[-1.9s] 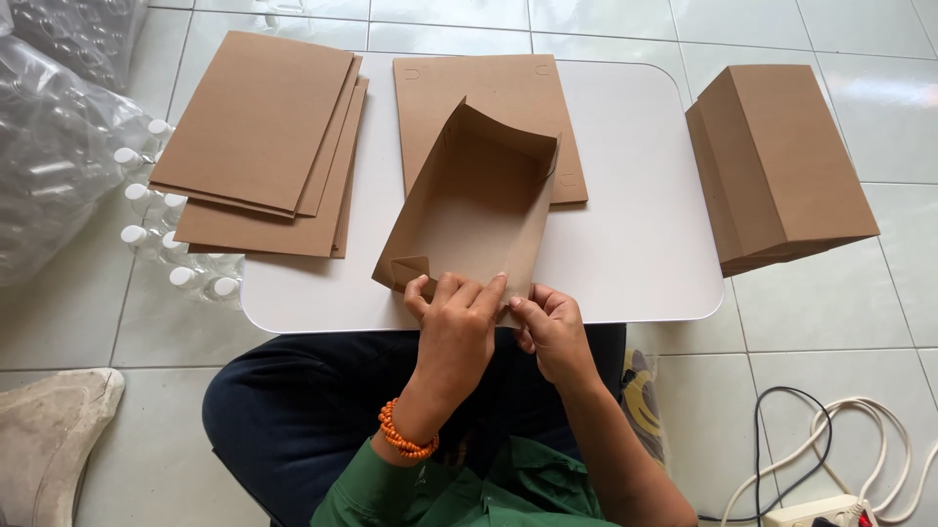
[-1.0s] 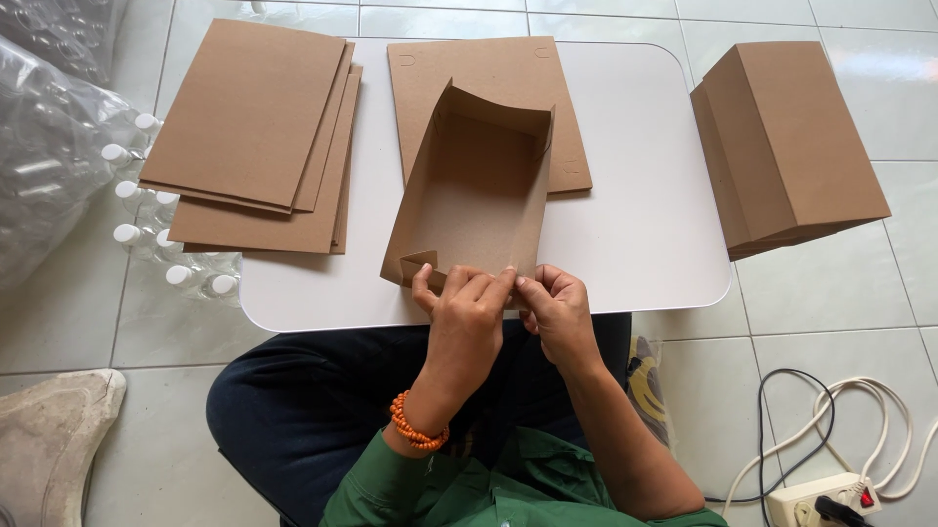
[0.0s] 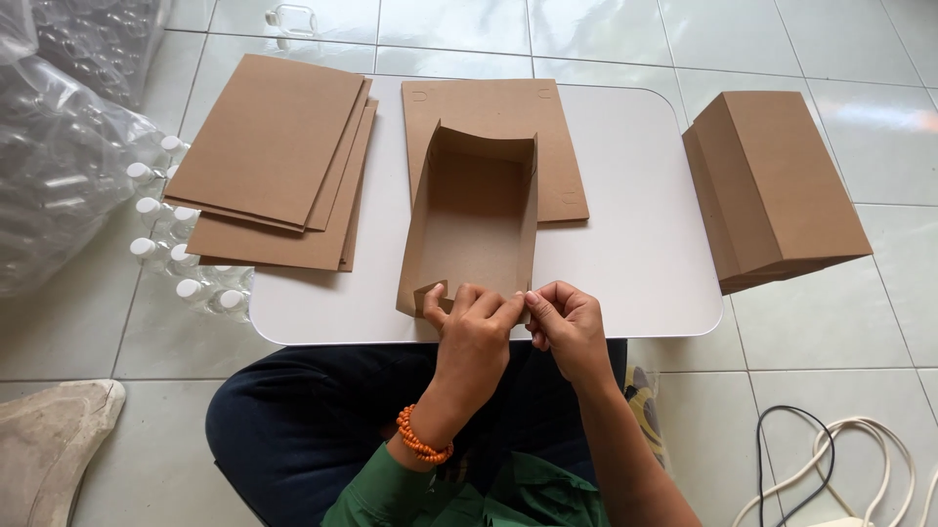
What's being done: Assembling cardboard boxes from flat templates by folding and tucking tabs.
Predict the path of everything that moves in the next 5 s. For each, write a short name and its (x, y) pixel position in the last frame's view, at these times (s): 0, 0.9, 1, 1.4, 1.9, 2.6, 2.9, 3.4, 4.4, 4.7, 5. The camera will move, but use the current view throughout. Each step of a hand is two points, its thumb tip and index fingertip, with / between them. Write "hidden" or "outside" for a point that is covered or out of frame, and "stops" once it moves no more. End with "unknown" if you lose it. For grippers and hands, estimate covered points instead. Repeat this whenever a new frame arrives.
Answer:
open brown cardboard box: (472, 222) (465, 236) (464, 241) (442, 261) (442, 291) (449, 290) (449, 297) (450, 297) (440, 275) stops
left hand: (510, 311)/(524, 297) (461, 294)/(468, 291) (466, 292)/(469, 301) (500, 306)/(502, 307) (518, 262)/(519, 249) (523, 256)/(527, 245) (522, 259)/(531, 247) (525, 256)/(528, 257) (530, 263)/(538, 275) (530, 266)/(539, 280) (530, 264)/(539, 272)
right hand: (528, 290)/(526, 308) (565, 216)/(564, 218) (558, 211)/(564, 189) (553, 275)/(546, 303) (541, 270)/(543, 296) (545, 262)/(543, 272) (545, 263)/(541, 265) (541, 265)/(538, 264) (539, 261)/(538, 271) (538, 256)/(538, 269) (543, 255)/(541, 264)

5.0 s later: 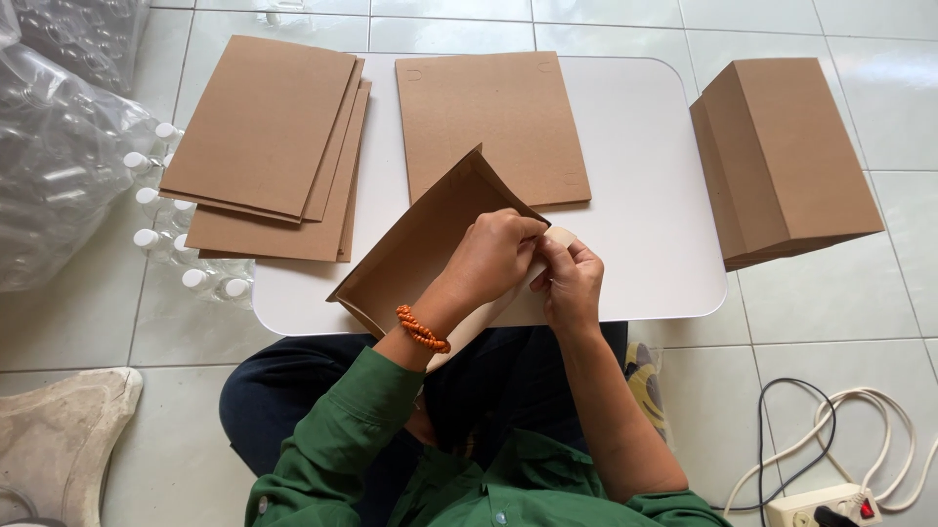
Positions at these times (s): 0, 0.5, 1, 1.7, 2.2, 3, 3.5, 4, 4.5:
open brown cardboard box: (440, 255) (437, 254) (437, 251) (436, 255) (435, 264) (462, 245) (455, 249) (455, 258) (461, 261)
left hand: (530, 245)/(540, 254) (526, 246)/(539, 259) (530, 246)/(540, 253) (534, 260)/(539, 262) (515, 273)/(542, 271) (534, 283)/(539, 281) (493, 321)/(459, 253) (387, 312)/(363, 261) (399, 307)/(374, 269)
right hand: (545, 236)/(543, 245) (544, 237)/(540, 243) (546, 240)/(540, 246) (551, 242)/(547, 255) (570, 266)/(570, 282) (563, 240)/(563, 254) (584, 195)/(589, 188) (546, 232)/(544, 213) (554, 234)/(564, 200)

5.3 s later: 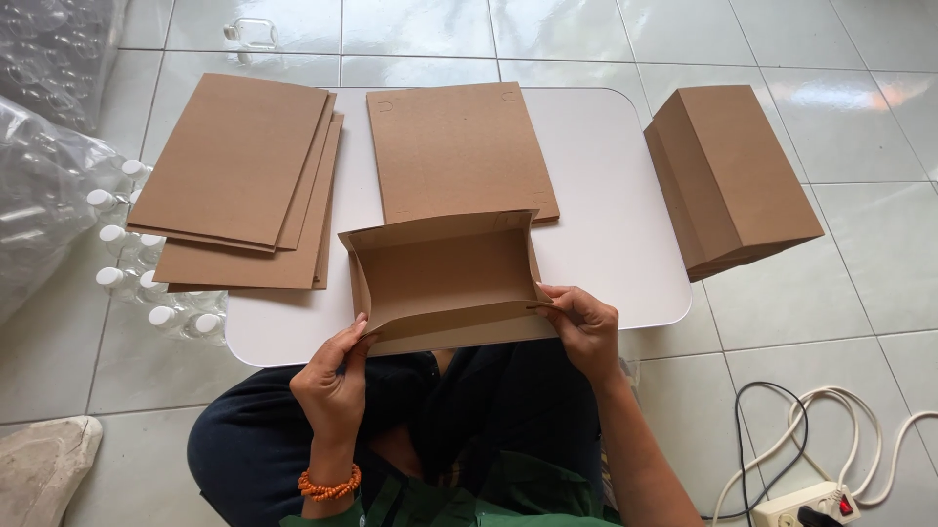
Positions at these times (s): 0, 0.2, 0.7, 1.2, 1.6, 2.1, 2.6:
open brown cardboard box: (446, 280) (450, 278) (449, 280) (467, 277) (468, 283) (470, 285) (540, 186)
flat folded cardboard template: (230, 161) (230, 161) (230, 161) (230, 161) (235, 168) (230, 171) (234, 180)
left hand: (369, 341)/(364, 322) (370, 353)/(356, 327) (374, 348)/(370, 336) (154, 231)/(121, 218) (170, 232)/(144, 232) (173, 239)/(142, 240) (158, 255)/(148, 260)
right hand: (540, 310)/(543, 313) (539, 318)/(548, 307) (545, 313)/(556, 323) (559, 308)/(564, 314) (559, 314)/(565, 314) (563, 318)/(566, 321) (618, 272)/(632, 285)

